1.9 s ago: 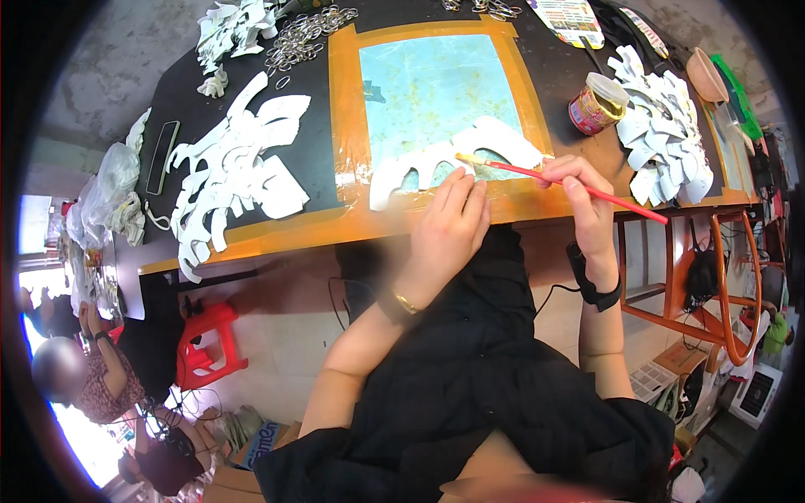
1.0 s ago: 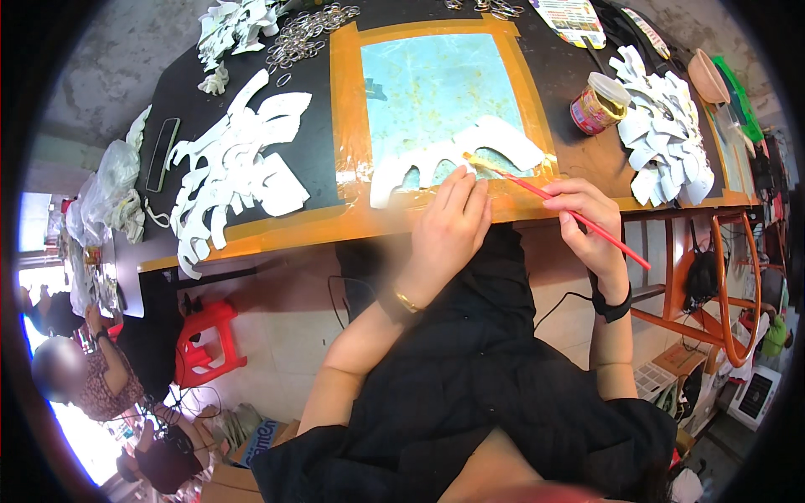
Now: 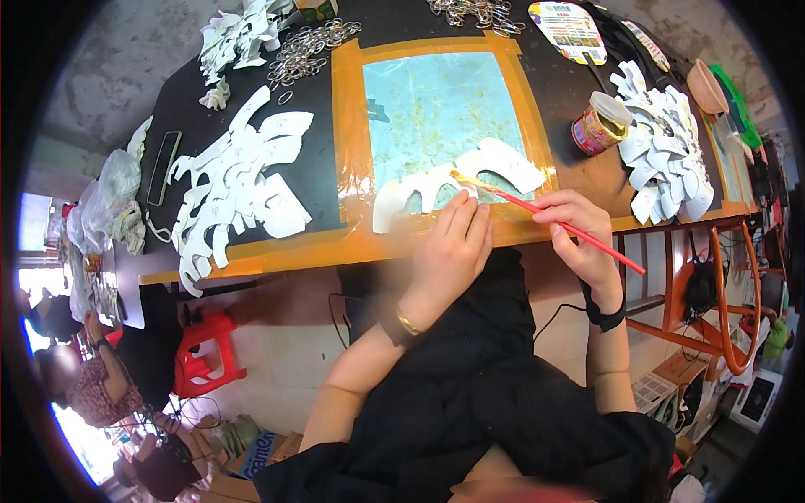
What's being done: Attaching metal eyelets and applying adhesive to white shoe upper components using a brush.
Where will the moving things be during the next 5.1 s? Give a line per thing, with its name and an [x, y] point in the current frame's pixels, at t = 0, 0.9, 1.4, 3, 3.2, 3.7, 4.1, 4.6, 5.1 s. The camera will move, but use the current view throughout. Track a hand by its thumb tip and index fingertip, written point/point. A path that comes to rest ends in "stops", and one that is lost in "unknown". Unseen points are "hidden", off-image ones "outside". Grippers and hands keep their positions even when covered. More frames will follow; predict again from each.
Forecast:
red-handled glue brush: [550, 218] [577, 203] [573, 197] [569, 193] [559, 193] [572, 199] [569, 206] [545, 217] [530, 219]
right hand: [555, 226]/[543, 217] [577, 208]/[566, 198] [574, 204]/[563, 194] [569, 200]/[556, 193] [561, 198]/[547, 193] [576, 205]/[563, 198] [570, 212]/[558, 205] [548, 226]/[536, 218] [534, 227]/[522, 219]

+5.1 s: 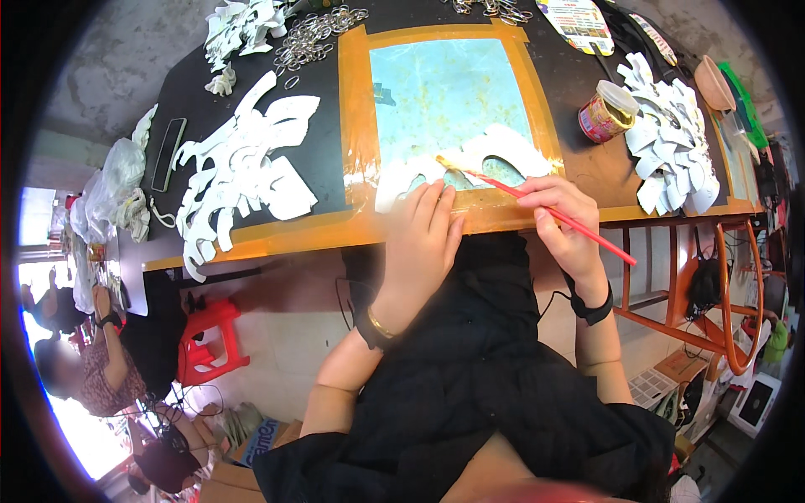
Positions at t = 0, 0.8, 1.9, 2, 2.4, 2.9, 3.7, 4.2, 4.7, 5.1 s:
red-handled glue brush: [537, 202] [548, 201] [556, 202] [564, 201] [703, 215] [694, 162] [661, 161] [731, 162] [615, 199] [516, 212]
left hand: [457, 219]/[451, 190] [454, 216]/[450, 191] [457, 218]/[452, 195] [456, 217]/[451, 195] [525, 201]/[535, 165] [586, 135]/[617, 71] [581, 127]/[619, 73] [581, 134]/[619, 79] [478, 227]/[484, 209] [415, 217]/[403, 190]
right hand: [542, 211]/[530, 202] [543, 211]/[533, 204] [559, 209]/[545, 201] [569, 209]/[556, 200] [713, 213]/[696, 201] [694, 150]/[679, 148] [682, 167]/[667, 162] [741, 203]/[734, 181] [627, 216]/[619, 190] [516, 216]/[508, 203]

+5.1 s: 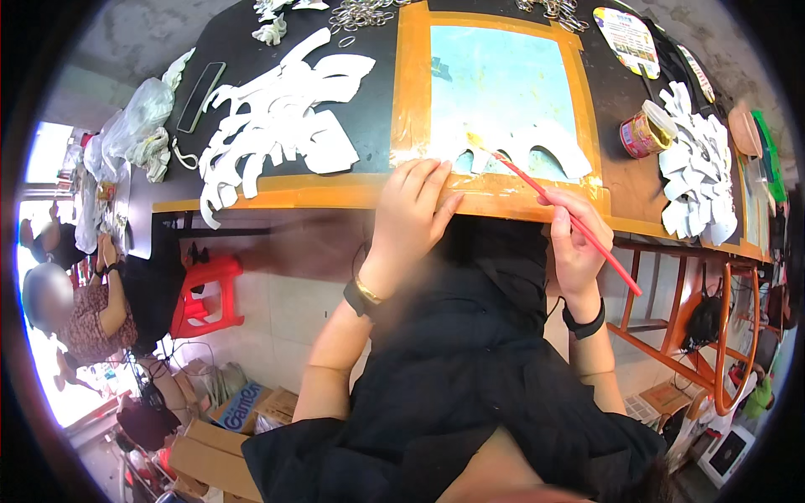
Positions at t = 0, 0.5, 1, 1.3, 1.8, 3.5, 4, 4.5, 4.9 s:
red-handled glue brush: [555, 205] [560, 200] [535, 200] [523, 207] [544, 203] [534, 222] [522, 226] [538, 218] [538, 223]
right hand: [554, 209]/[549, 195] [557, 201]/[550, 192] [532, 200]/[525, 188] [524, 210]/[514, 195] [541, 206]/[531, 194] [532, 220]/[525, 210] [524, 233]/[512, 219] [537, 225]/[529, 210] [539, 232]/[530, 220]

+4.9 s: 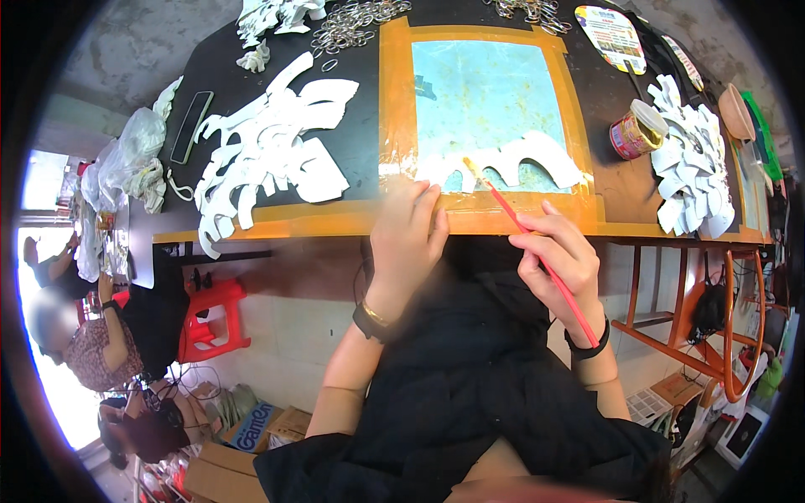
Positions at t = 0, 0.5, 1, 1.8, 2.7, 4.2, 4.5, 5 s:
red-handled glue brush: [530, 239] [555, 232] [547, 235] [595, 204] [599, 218] [599, 225] [603, 210] [612, 219]
left hand: [437, 209]/[436, 189] [484, 218]/[480, 190] [483, 217]/[481, 189] [520, 215]/[516, 179] [519, 215]/[516, 181] [542, 215]/[540, 170] stops
right hand: [531, 247]/[520, 237] [551, 238]/[543, 226] [545, 253]/[537, 240] [592, 212]/[583, 199] [598, 222]/[591, 207] [600, 241]/[591, 231] [603, 219]/[594, 207] [612, 227]/[603, 216]

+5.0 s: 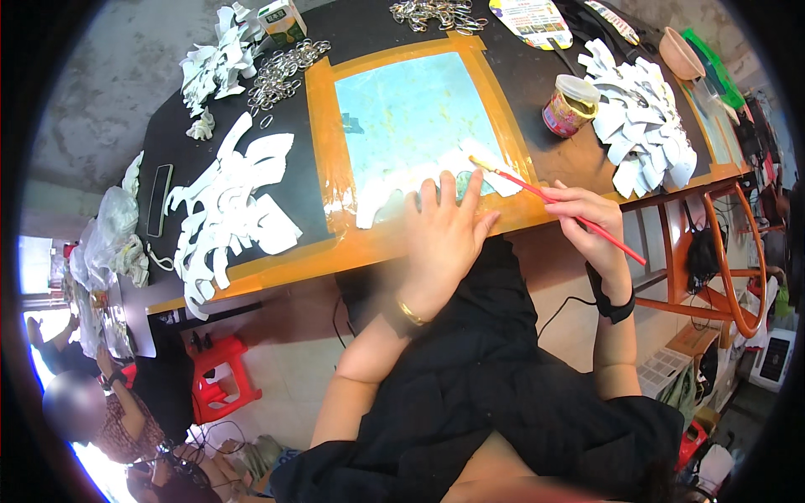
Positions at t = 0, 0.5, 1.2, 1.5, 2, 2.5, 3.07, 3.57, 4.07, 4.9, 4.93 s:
red-handled glue brush: [558, 205] [553, 158] [517, 133] [495, 55] [471, 27] [497, 6] [496, 21] [503, 36] stops
white scalloped shoe upper piece: [431, 169] [431, 169] [435, 175] [404, 97] [406, 78] stops
left hand: [489, 213]/[476, 172] [461, 241]/[444, 206] [379, 206]/[359, 209] [342, 117]/[334, 125] [378, 98]/[369, 90] [458, 120]/[449, 93] [456, 135]/[450, 94] [462, 142]/[448, 94] stops
right hand: [562, 213]/[548, 206] [552, 174]/[539, 155] [498, 166]/[488, 142] [473, 87]/[465, 70] [467, 54]/[454, 32] [490, 24]/outside [470, 34]/[458, 15] [480, 17]/[482, 24] [479, 16]/[493, 39] stops

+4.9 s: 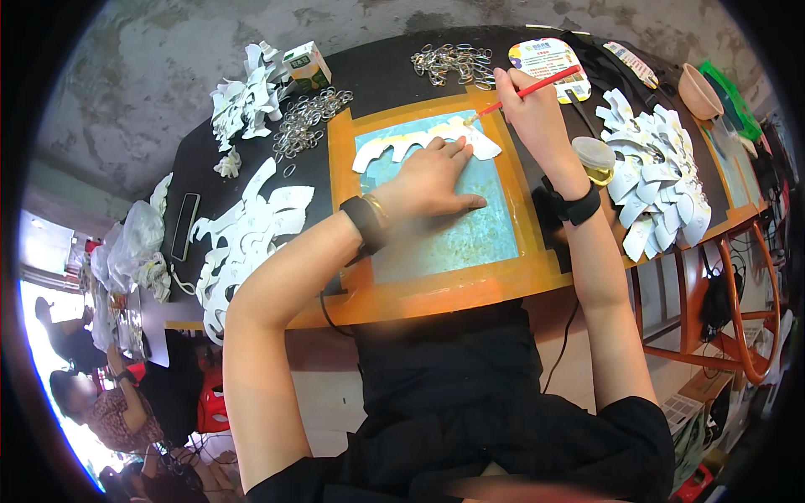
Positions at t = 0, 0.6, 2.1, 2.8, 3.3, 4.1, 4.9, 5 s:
red-handled glue brush: [522, 94] [503, 83] [513, 72] stops
oval metal eyelet ring: hidden hidden hidden [428, 74] [412, 75] [441, 119] [447, 124] [447, 124]
left hand: [479, 204]/[465, 148] [480, 204]/[467, 149] [437, 79]/[440, 75] [424, 69]/[419, 65] [411, 82]/[401, 76] [443, 117]/[445, 114] [442, 128]/[450, 121] [441, 127]/[449, 121]
right hand: [495, 73]/[508, 97] [498, 72]/[484, 61] [485, 88]/[497, 88] stops

